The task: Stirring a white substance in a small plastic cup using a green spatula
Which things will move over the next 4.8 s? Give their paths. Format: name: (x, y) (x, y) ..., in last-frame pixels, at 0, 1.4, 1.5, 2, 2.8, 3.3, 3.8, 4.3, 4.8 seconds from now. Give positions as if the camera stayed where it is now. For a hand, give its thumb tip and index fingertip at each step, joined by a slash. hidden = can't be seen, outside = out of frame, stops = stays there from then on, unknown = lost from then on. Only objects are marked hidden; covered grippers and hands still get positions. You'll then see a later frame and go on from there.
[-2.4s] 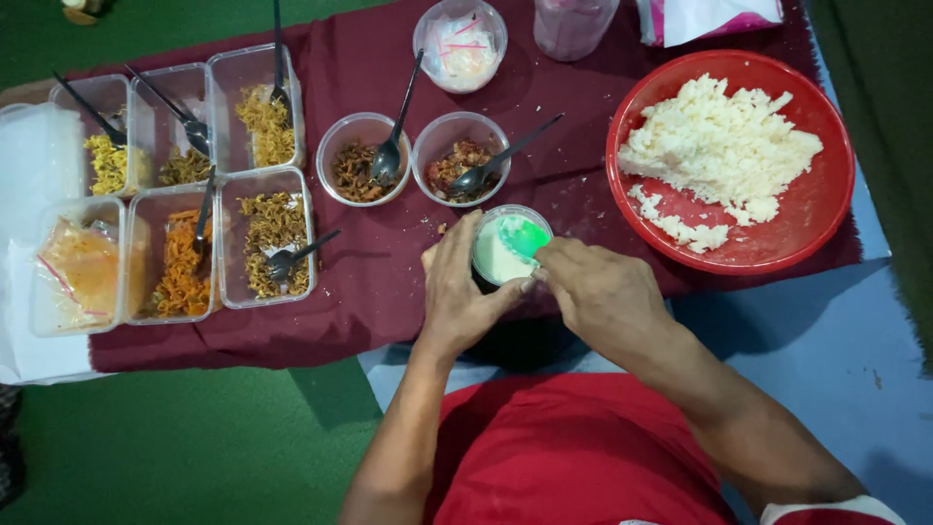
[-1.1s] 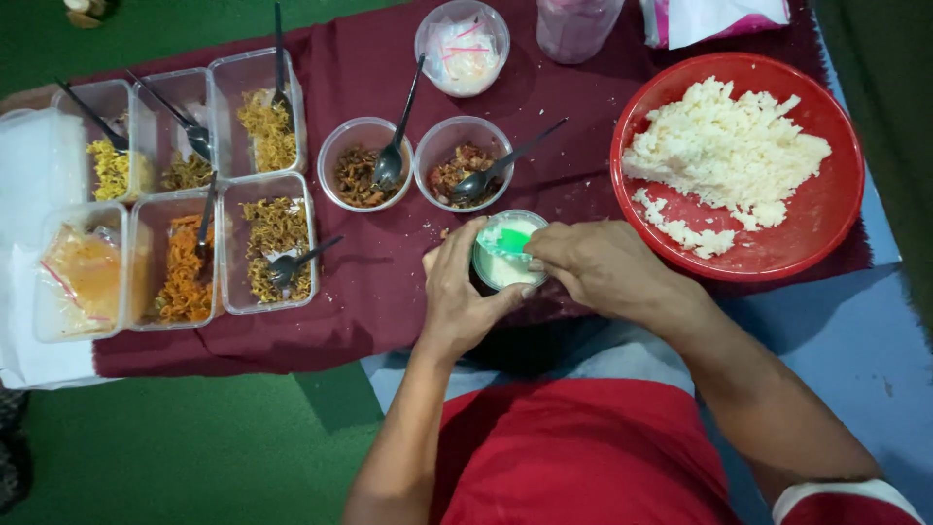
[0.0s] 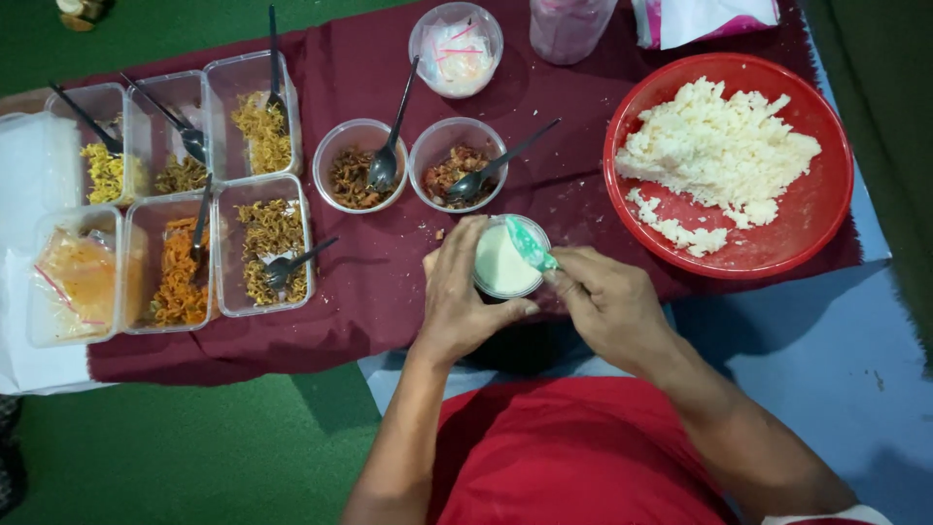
green plastic spatula: (542, 258) (520, 255) (520, 254) (522, 258) (532, 257) (525, 250) (527, 244) (529, 270) (529, 258)
left hand: (541, 312)/(490, 220) (535, 302)/(488, 222) (537, 301)/(487, 221) (533, 301)/(482, 217) stops
right hand: (551, 272)/(534, 262) (543, 284)/(530, 280) (549, 284)/(534, 280) (537, 281)/(528, 280) (543, 288)/(533, 275) (554, 276)/(535, 270) (543, 264)/(539, 266) (537, 293)/(527, 285) (544, 287)/(532, 275)

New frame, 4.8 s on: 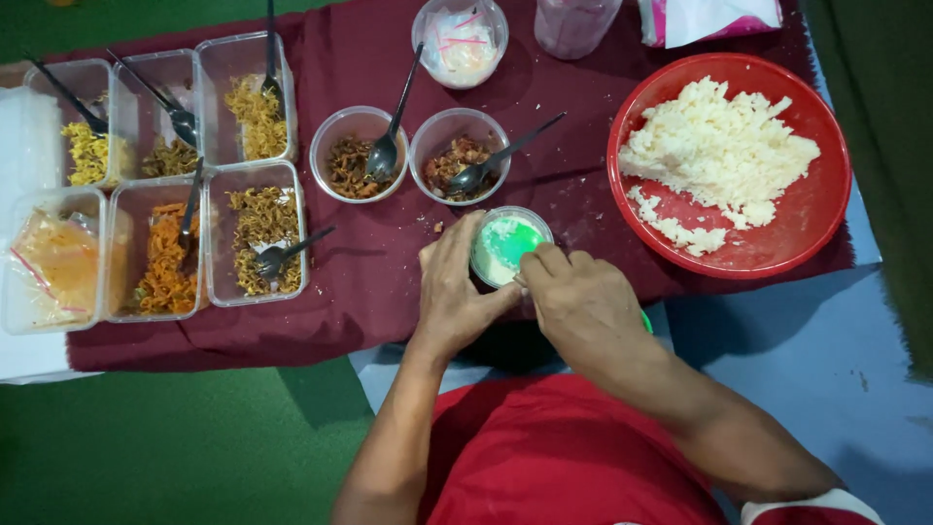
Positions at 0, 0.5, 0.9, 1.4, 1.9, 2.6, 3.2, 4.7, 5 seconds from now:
green plastic spatula: (526, 252) (520, 247) (522, 244) (529, 252) (533, 249) (523, 244) (544, 240) (534, 249) (529, 244)
right hand: (541, 281)/(529, 269) (539, 276)/(529, 273) (550, 270)/(535, 266) (537, 281)/(530, 270) (546, 278)/(538, 265) (540, 265)/(539, 263) (548, 267)/(542, 252) (544, 263)/(528, 249) (541, 268)/(528, 253)

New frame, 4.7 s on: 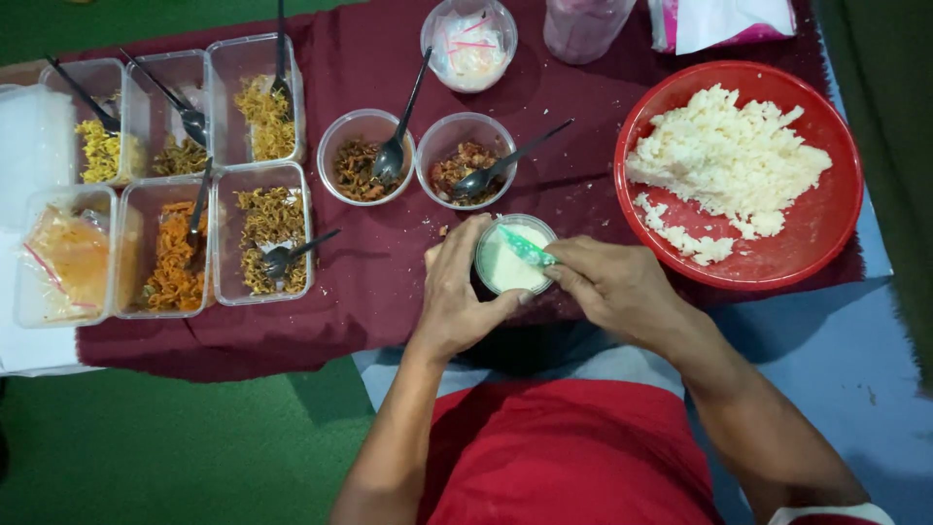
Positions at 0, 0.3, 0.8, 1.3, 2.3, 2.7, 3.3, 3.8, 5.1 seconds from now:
green plastic spatula: (541, 257) (536, 252) (526, 254) (523, 253) (533, 255) (535, 261) (518, 268) (528, 258) (546, 224)
left hand: (530, 297)/(489, 221) (539, 308)/(492, 221) (536, 308)/(490, 223) (536, 305)/(489, 221) (539, 309)/(491, 223) (538, 306)/(489, 223) (529, 309)/(487, 221) (537, 311)/(481, 214) (517, 275)/(488, 226)
right hand: (551, 271)/(534, 256) (547, 276)/(535, 261) (560, 276)/(535, 272) (561, 278)/(539, 284) (540, 282)/(529, 266) (548, 286)/(541, 276) (537, 297)/(529, 295) (540, 280)/(526, 272) (545, 247)/(545, 235)

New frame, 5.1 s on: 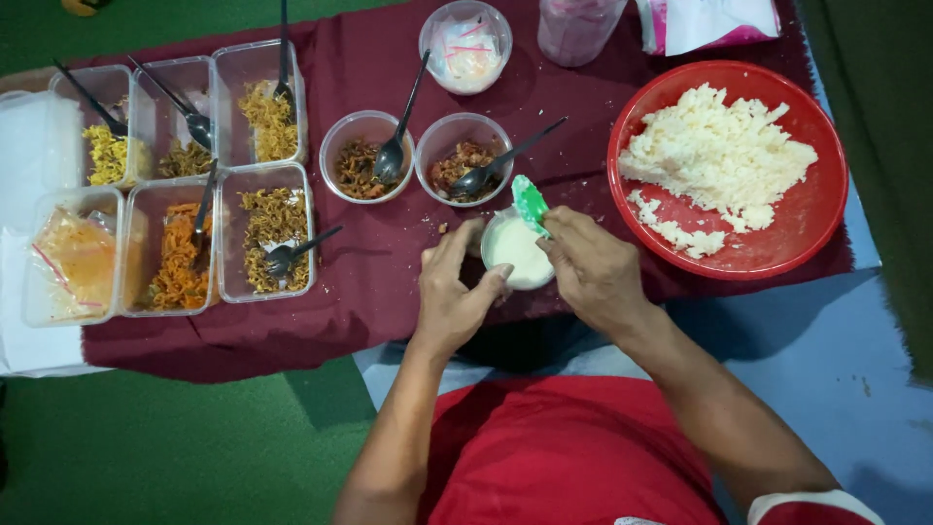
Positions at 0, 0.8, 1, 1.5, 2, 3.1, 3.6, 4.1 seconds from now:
green plastic spatula: (539, 217) (534, 231) (555, 222) (523, 254) (520, 254) (533, 222) (542, 244) (532, 250)
left hand: (512, 267)/(483, 219) (540, 315)/(488, 213) (539, 315)/(483, 211) (518, 282)/(479, 214) (526, 291)/(484, 214) (537, 302)/(482, 216) (537, 292)/(479, 211) (526, 285)/(487, 213)
right hand: (539, 239)/(539, 228) (530, 243)/(531, 230) (551, 244)/(555, 228) (529, 289)/(529, 276) (537, 294)/(525, 277) (534, 243)/(529, 230) (549, 271)/(547, 266) (541, 289)/(534, 282)

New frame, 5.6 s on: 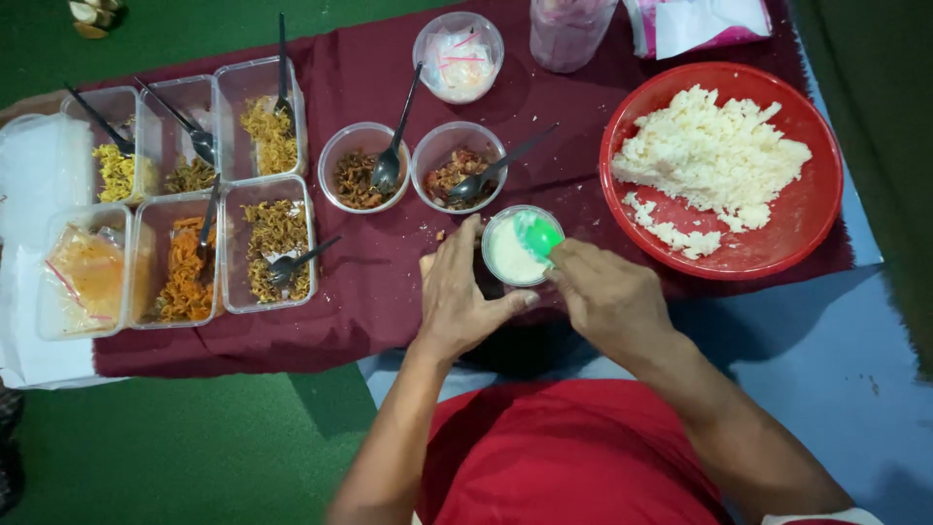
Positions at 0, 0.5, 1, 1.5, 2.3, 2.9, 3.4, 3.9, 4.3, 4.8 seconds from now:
green plastic spatula: (547, 244) (536, 245) (532, 242) (525, 242) (552, 256) (562, 234) (559, 234) (534, 248) (533, 244) (528, 241)
left hand: (535, 301)/(478, 217) (540, 281)/(493, 208) (546, 286)/(500, 212) (544, 291)/(495, 211) (520, 262)/(485, 212) (504, 255)/(484, 219) (517, 259)/(484, 218) (542, 291)/(490, 218) stops
right hand: (549, 269)/(548, 257) (547, 280)/(546, 271) (550, 273)/(544, 267) (548, 266)/(538, 268) (545, 270)/(555, 248) (551, 248)/(568, 218) (545, 250)/(563, 219) (538, 276)/(540, 258) (547, 275)/(539, 256) (553, 258)/(539, 257)

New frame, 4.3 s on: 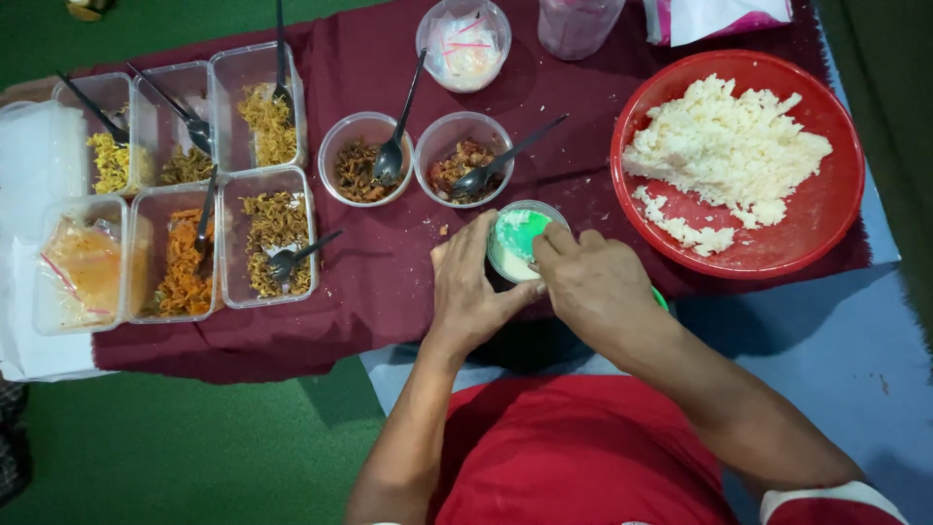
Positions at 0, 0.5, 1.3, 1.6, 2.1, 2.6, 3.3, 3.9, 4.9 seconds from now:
green plastic spatula: (539, 239) (535, 236) (556, 242) (569, 243) (554, 235) (539, 239) (534, 237) (548, 232) (541, 225)
left hand: (547, 289)/(498, 215) (545, 287)/(496, 214) (543, 283)/(493, 212) (518, 254)/(496, 216) (547, 283)/(494, 210) (538, 282)/(496, 213) (540, 283)/(495, 215) (545, 288)/(497, 213) (551, 308)/(494, 208)
right hand: (553, 272)/(545, 252) (560, 255)/(546, 253) (542, 261)/(557, 231) (551, 255)/(575, 224) (545, 258)/(554, 227) (544, 270)/(537, 251) (557, 260)/(543, 255) (552, 262)/(545, 239) (535, 244)/(539, 223)

